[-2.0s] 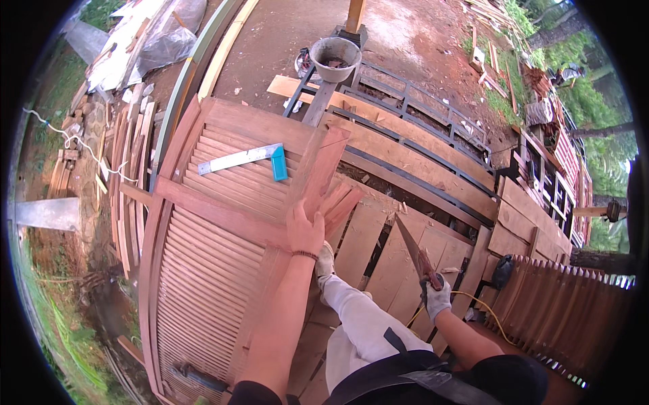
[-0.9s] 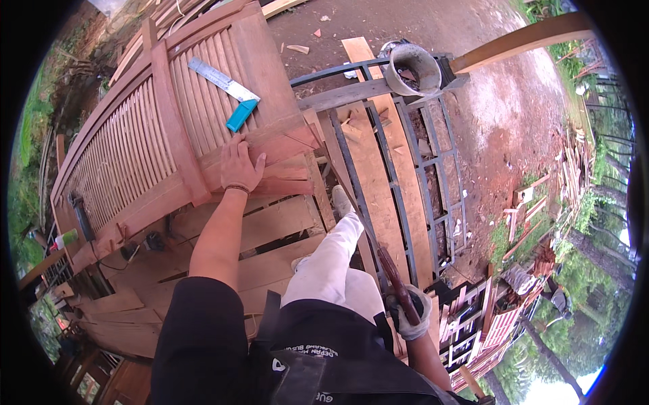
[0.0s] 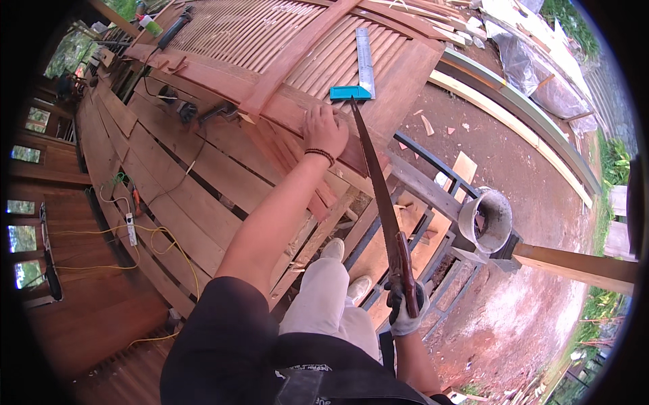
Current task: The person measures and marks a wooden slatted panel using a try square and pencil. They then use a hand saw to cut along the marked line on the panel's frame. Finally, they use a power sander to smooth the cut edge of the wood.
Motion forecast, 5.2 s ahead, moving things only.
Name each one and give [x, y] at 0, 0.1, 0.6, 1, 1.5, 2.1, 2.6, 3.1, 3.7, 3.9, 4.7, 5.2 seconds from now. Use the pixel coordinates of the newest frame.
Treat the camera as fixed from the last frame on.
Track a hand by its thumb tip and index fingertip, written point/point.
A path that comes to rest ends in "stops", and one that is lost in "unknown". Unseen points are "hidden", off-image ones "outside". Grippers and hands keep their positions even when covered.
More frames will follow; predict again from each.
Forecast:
hand saw with reddish-brown handle: [385, 202] [394, 211] [418, 237] [382, 212] [383, 208] [381, 216] [387, 235] [385, 203] [371, 171] [390, 221] [390, 221] [382, 178]
steel try square with teal handle: [365, 73] [361, 71] [396, 51] stops
left hand: [342, 121]/[334, 110] [340, 103]/[332, 91] [374, 83]/[364, 74] [341, 117]/[336, 117] [347, 118]/[341, 120] [346, 117]/[340, 120] [347, 118]/[341, 121] [351, 121]/[345, 122] [347, 115]/[340, 118] [349, 112]/[342, 115] [347, 114]/[342, 117] [339, 110]/[336, 111]
right hand: [400, 292]/[396, 282] [405, 303]/[401, 294] [416, 326]/[412, 317] [398, 302]/[398, 288] [394, 294]/[395, 283] [391, 299]/[391, 289] [389, 308]/[392, 295] [390, 283]/[392, 271] [385, 255]/[388, 244] [390, 297]/[397, 280] [392, 296]/[398, 281] [388, 255]/[392, 246]

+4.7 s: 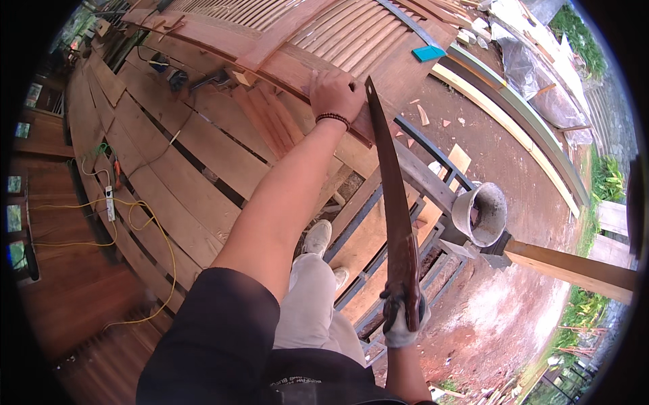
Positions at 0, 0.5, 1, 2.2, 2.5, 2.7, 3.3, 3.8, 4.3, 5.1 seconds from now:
hand saw with reddish-brown handle: [396, 197] [391, 149] [380, 119] [387, 120] [398, 202] [383, 123] [391, 217] [381, 175] [372, 108] [381, 98]
left hand: [356, 81]/[350, 85] [348, 77]/[344, 78] [340, 77]/[336, 78] [346, 76]/[341, 77] [348, 76]/[343, 79] [346, 75]/[340, 77] [341, 79]/[336, 80] [340, 79]/[334, 80] [337, 79]/[330, 83] [343, 77]/[336, 81]
right hand: [395, 281]/[400, 266] [393, 235]/[396, 225] [392, 196]/[392, 190] [393, 202]/[393, 198] [400, 263]/[403, 253] [397, 198]/[396, 192] [390, 283]/[395, 264] [379, 263]/[383, 254] [372, 191]/[379, 183] [381, 184]/[383, 179]

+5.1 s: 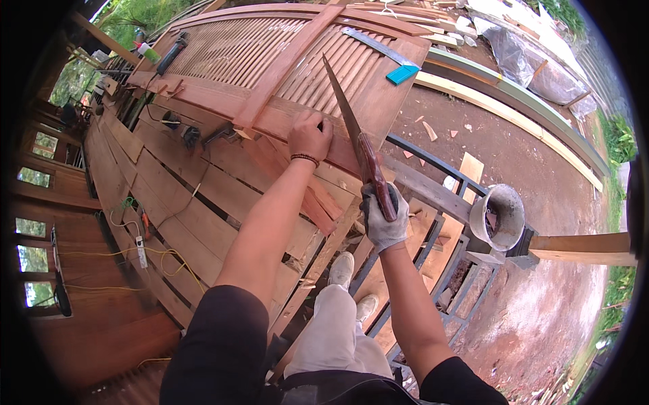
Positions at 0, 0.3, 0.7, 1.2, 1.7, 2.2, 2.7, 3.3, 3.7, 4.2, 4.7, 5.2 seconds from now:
hand saw with reddish-brown handle: [355, 134] [376, 213] [375, 216] [357, 154] [361, 187] [378, 234] [374, 220] [462, 277] [428, 336] [455, 292] [317, 59] [248, 59]
small triangular wood offcut: hidden hidden hidden hidden hidden hidden hidden [366, 163] [328, 113] hidden hidden hidden
left hand: [321, 121]/[316, 125] [322, 124]/[318, 127] [322, 122]/[318, 126] [322, 122]/[318, 125] [316, 122]/[312, 125] [315, 124]/[310, 127] [318, 123]/[314, 125] [362, 165]/[358, 138] [334, 112]/[328, 106] [344, 251]/[345, 241] [329, 131]/[321, 123] [335, 141]/[320, 130]
right hand: [371, 214]/[373, 209] [389, 279]/[390, 271] [387, 281]/[388, 269] [378, 236]/[380, 227] [381, 260]/[381, 252] [387, 308]/[391, 296] [391, 297]/[394, 285] [445, 339]/[443, 337] [421, 358]/[421, 358] [437, 337]/[440, 328] [344, 118]/[340, 100] [239, 98]/[239, 89]

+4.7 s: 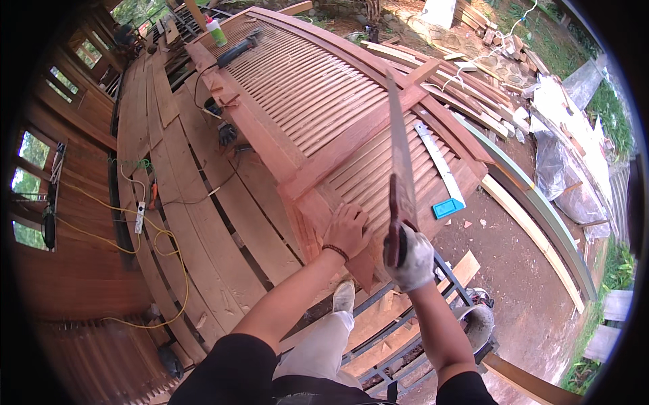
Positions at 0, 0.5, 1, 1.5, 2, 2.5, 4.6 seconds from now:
hand saw with reddish-brown handle: [400, 167] [332, 105] [327, 109] stops
steel try square with teal handle: [445, 174] [445, 174] [452, 179] [455, 216] [423, 168] [405, 161] [405, 161]
reddish wooden plank: [352, 140] [352, 140] [352, 140] [385, 122] [436, 132] [455, 210] [438, 215]
left hand: [374, 228]/[372, 216] [376, 237]/[367, 217] [372, 235]/[371, 220] [347, 163]/[338, 136] [388, 196]/[376, 166] [425, 258]/[420, 227] [331, 291]/[333, 294]
right hand: [394, 244]/[400, 228] [308, 149]/[310, 137] [449, 213]/[478, 215] [464, 243]/[485, 237] [422, 178]/[437, 161] [467, 202]/[465, 205] [454, 193]/[465, 197]

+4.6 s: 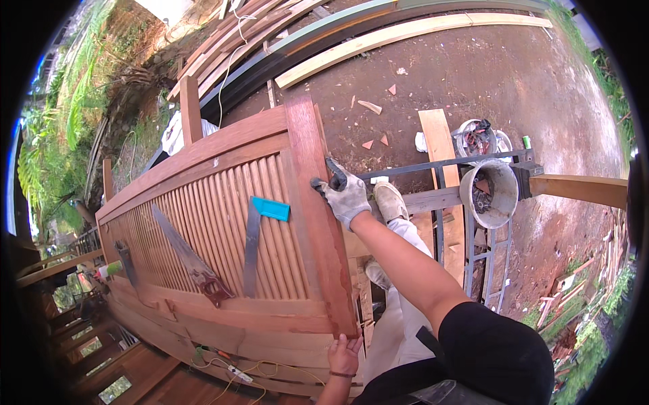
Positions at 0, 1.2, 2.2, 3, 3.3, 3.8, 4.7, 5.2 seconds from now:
steel try square with teal handle: [253, 233] [253, 233] [286, 250] [352, 317] [354, 318] [367, 325] [365, 289] [374, 335]
reddish wooden plank: [324, 223] [326, 228] [323, 213] [324, 221] [324, 220] [326, 226] [325, 237] [325, 237]
left hand: [341, 335]/[347, 330] [345, 327]/[353, 324] [341, 325]/[348, 321] [342, 324]/[347, 317] [334, 325]/[344, 316] [344, 327]/[342, 320] [391, 344]/[368, 322] [394, 325]/[381, 322]
right hand: [314, 183]/[329, 160] [312, 168]/[327, 132] [341, 248]/[334, 241] [368, 289]/[359, 284] [366, 290]/[355, 281] [364, 292]/[356, 286] [402, 301]/[391, 296] [400, 315]/[391, 290]

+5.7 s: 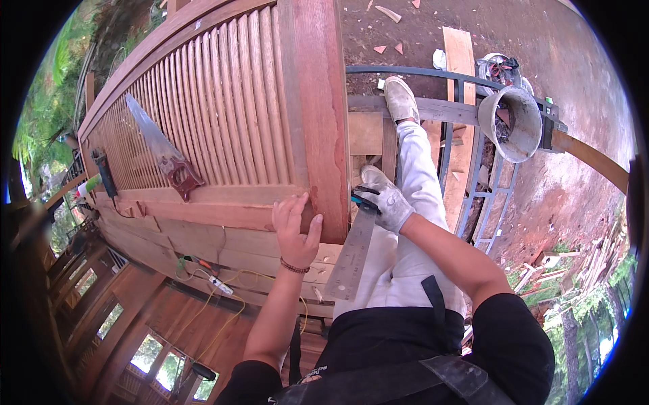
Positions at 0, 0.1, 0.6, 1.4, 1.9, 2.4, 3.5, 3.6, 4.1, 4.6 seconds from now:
steel try square with teal handle: [355, 246] [355, 245] [357, 252] [360, 251] [364, 233] outside outside outside outside [212, 45]
reddish wooden plank: [322, 101] [320, 103] [324, 109] [324, 107] [323, 89] [325, 77] [323, 49] [324, 47] [347, 57] [346, 50]
left hand: [317, 215]/[303, 195] [321, 217]/[308, 197] [325, 218]/[312, 197] [329, 218]/[314, 199] [326, 219]/[309, 197] [344, 63]/[292, 29] [347, 75]/[297, 32] [347, 77]/[298, 32] [362, 55]/[310, 30] [369, 68]/[349, 44]
right hand: [364, 209]/[354, 191] [360, 211]/[352, 192] [359, 211]/[353, 192] [357, 212]/[352, 191] [364, 203]/[359, 186] [382, 30]/[381, 27] [349, 7]/[345, 5] [350, 12]/[347, 8] [439, 12]/[435, 10] [239, 74]/[247, 70]

